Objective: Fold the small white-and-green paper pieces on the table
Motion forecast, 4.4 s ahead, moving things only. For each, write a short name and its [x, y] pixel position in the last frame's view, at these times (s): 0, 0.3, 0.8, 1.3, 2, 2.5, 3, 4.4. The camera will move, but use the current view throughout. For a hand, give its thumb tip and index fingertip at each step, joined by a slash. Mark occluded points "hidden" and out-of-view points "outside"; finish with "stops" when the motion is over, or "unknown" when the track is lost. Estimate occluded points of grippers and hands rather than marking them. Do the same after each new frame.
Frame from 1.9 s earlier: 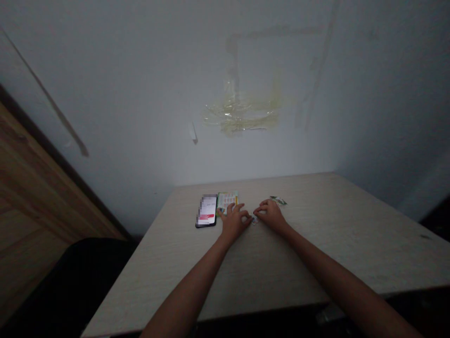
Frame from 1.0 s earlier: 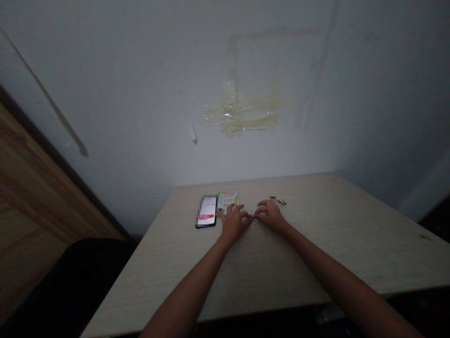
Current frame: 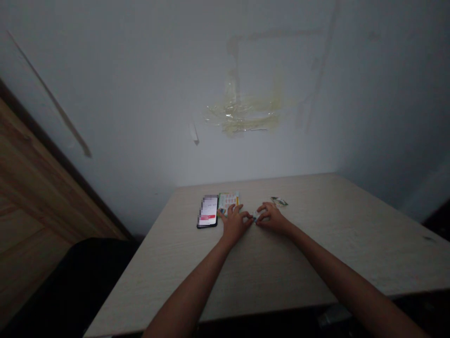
right hand: [258, 224]/[258, 223] [258, 224]/[258, 222] [257, 218]/[257, 217] [258, 223]/[258, 222] [259, 218]/[258, 218] [257, 217]/[257, 216] [258, 212]/[258, 212] [257, 220]/[257, 219]

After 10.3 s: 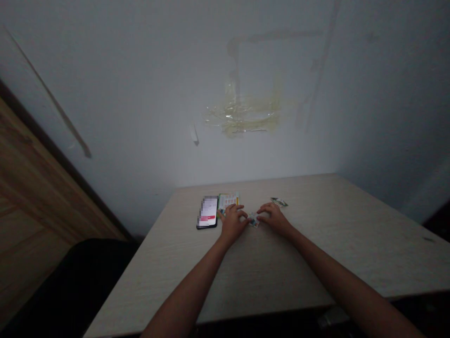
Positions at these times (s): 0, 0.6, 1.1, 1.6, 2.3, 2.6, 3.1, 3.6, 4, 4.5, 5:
small white-and-green paper piece: [253, 222] [257, 212] [253, 216] stops
left hand: [249, 219]/[247, 219] [249, 216]/[248, 208] [250, 220]/[250, 218] [250, 221]/[250, 219] [249, 220]/[250, 219] [248, 219]/[248, 219] stops

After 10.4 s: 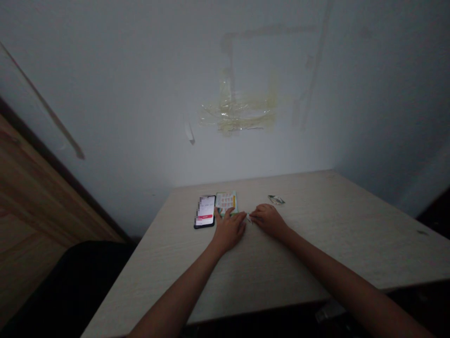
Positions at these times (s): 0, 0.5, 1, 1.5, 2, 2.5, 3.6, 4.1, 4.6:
left hand: [245, 224]/[248, 215] [247, 226]/[251, 220] [248, 227]/[250, 220] [249, 229]/[252, 223] [249, 232]/[253, 226] [249, 229]/[251, 223] [246, 227]/[252, 217] stops

